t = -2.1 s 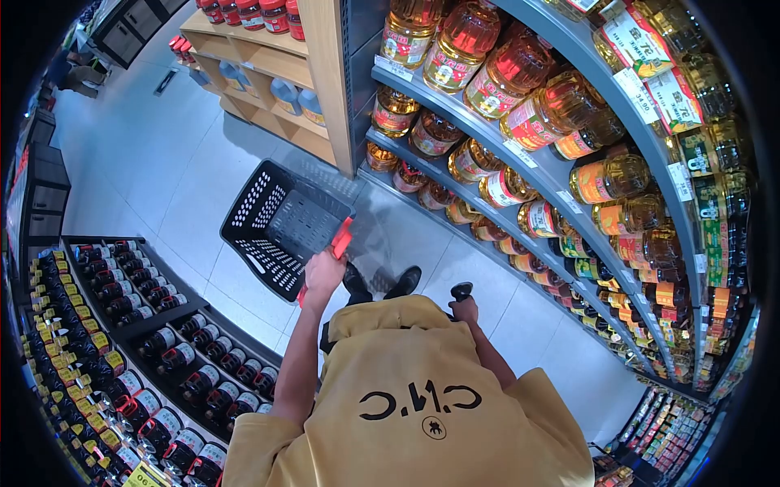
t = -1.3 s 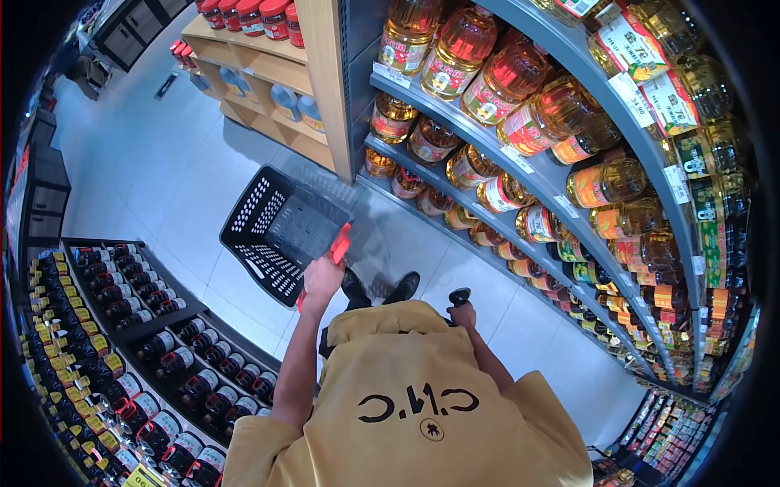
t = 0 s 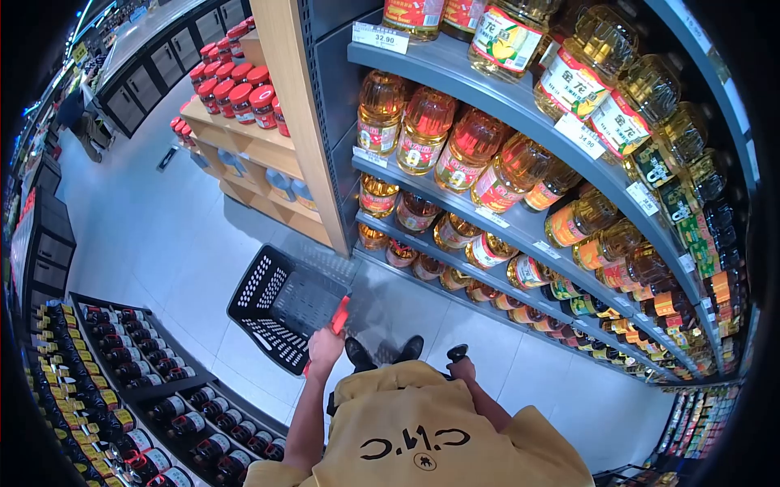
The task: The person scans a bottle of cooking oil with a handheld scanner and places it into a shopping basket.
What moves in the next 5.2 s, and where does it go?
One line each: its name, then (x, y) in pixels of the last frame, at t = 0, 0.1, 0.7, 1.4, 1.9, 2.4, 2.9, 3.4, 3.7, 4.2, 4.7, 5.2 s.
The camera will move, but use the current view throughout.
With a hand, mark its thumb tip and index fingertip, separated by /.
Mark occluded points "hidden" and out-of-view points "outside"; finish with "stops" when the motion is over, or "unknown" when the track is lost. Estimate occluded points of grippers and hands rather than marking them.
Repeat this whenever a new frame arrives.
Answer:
black handheld barcode scanner: (457, 353) (457, 353) (457, 353) (457, 353) (457, 352) (457, 352) (457, 351) (457, 350) (457, 350) (461, 348) (473, 343) (475, 345)
right hand: (448, 367)/(458, 363) (448, 367)/(458, 363) (448, 367)/(458, 363) (449, 367)/(458, 361) (448, 367)/(457, 362) (449, 367)/(458, 362) (448, 366)/(458, 361) (448, 365)/(459, 360) (449, 364)/(459, 359) (454, 363)/(464, 357) (466, 357)/(475, 351) (467, 360)/(476, 354)

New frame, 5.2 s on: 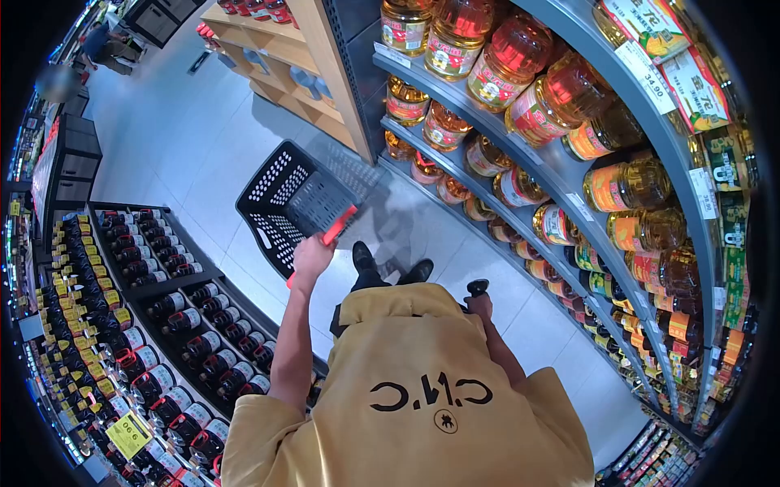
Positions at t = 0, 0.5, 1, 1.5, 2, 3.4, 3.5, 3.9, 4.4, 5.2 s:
black shopping basket with red handle: (295, 207) (287, 201) (284, 199) (281, 201) (279, 201) (277, 197) (276, 198) (278, 194) stops
black handheld barcode scanner: (478, 287) (468, 284) (466, 284) (467, 285) (463, 284) (449, 290) (452, 293) (460, 303) (446, 285) (448, 288)
left hand: (334, 241)/(325, 241) (342, 238)/(329, 238) (341, 238)/(330, 237) (342, 239)/(331, 239) (344, 242)/(332, 247) (334, 230)/(324, 233) stops
right hand: (465, 301)/(477, 297) (455, 299)/(466, 295) (453, 297)/(465, 295) (453, 299)/(463, 295) (450, 299)/(461, 295) (432, 303)/(447, 303) (435, 305)/(449, 305) (446, 312)/(453, 312) (428, 295)/(440, 297) (431, 295)/(441, 297)

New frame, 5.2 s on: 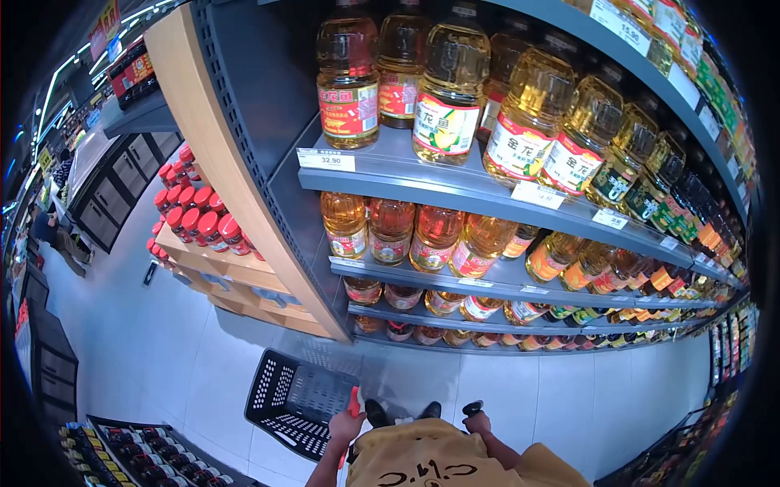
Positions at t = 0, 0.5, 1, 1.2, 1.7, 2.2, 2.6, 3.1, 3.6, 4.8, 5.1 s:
black handheld barcode scanner: (473, 408) (474, 407) (475, 408) (475, 409) (475, 408) (477, 407) (486, 406) (503, 415) (499, 412) (504, 359) (500, 348)
left hand: (365, 413)/(353, 418) (363, 413)/(354, 418) (364, 413)/(353, 418) (364, 412)/(353, 418) (364, 412)/(352, 417) (363, 412)/(350, 416) (368, 413)/(352, 412) (372, 413)/(355, 404) (373, 400)/(365, 390) (372, 395)/(361, 396) (394, 380)/(383, 376)
right hand: (463, 421)/(471, 417) (466, 420)/(476, 415) (468, 422)/(477, 417) (467, 423)/(478, 418) (467, 422)/(477, 417) (471, 420)/(478, 415) (481, 419)/(488, 415) (498, 426)/(504, 423) (490, 423)/(496, 417) (499, 373)/(506, 368) (495, 361)/(502, 356)

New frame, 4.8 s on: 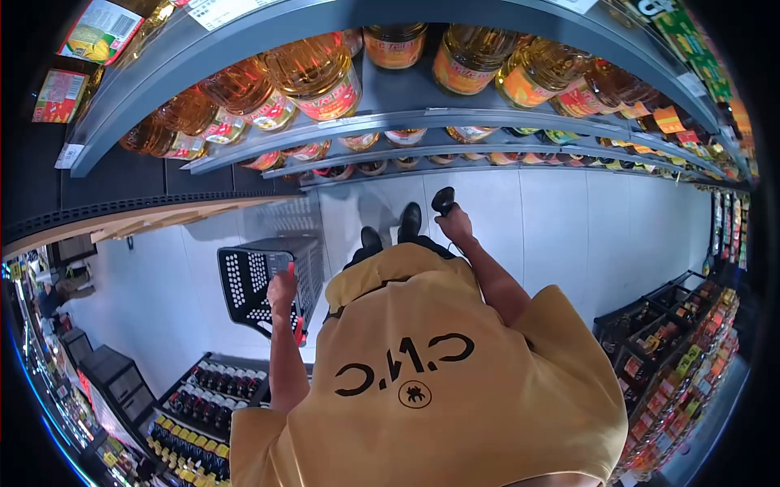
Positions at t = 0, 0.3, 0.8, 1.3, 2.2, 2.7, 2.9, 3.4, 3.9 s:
black handheld barcode scanner: (444, 200) (435, 185) (426, 177) (409, 187) (407, 183) (397, 192) (396, 198) (377, 207) (391, 219)
left hand: (296, 276)/(288, 279) (310, 254)/(300, 252) (320, 206)/(309, 203) (305, 213)/(298, 210) (289, 219)/(281, 217) (279, 247)/(272, 244) (294, 267)/(290, 266) (295, 277)/(294, 271) (285, 286)/(287, 284)
right hand: (438, 219)/(449, 210) (429, 205)/(440, 196) (419, 196)/(430, 188) (405, 210)/(417, 198) (406, 207)/(415, 191) (397, 214)/(405, 197) (395, 219)/(403, 202) (377, 231)/(387, 212) (391, 241)/(400, 223)

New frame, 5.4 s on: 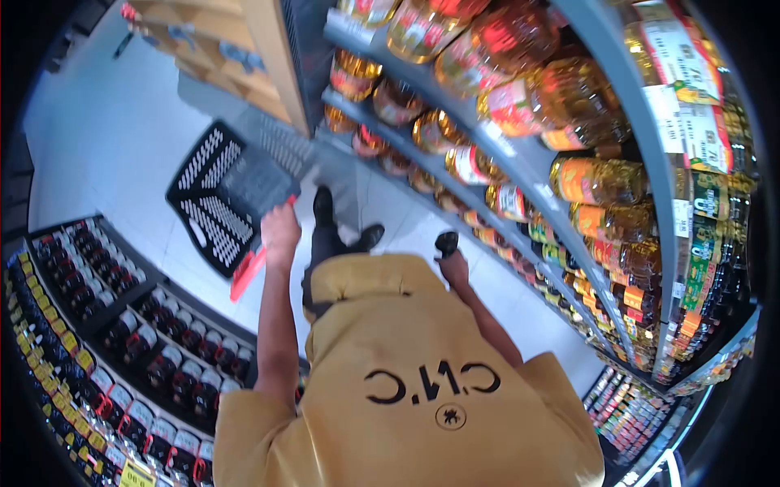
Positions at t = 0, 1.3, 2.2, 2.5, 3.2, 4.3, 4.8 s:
black shopping basket with red handle: (232, 195) (218, 185) (221, 183) (241, 185) stops
black handheld barcode scanner: (446, 243) (424, 215) (422, 186) (444, 166) (694, 175) hidden hidden
left hand: (286, 218)/(287, 217) (301, 222)/(289, 213) (295, 216)/(295, 201) (336, 177)/(329, 158) unknown
right hand: (434, 259)/(448, 252) (411, 232)/(423, 227) (407, 204)/(426, 194) (429, 190)/(449, 171) (671, 194)/(683, 162) unknown

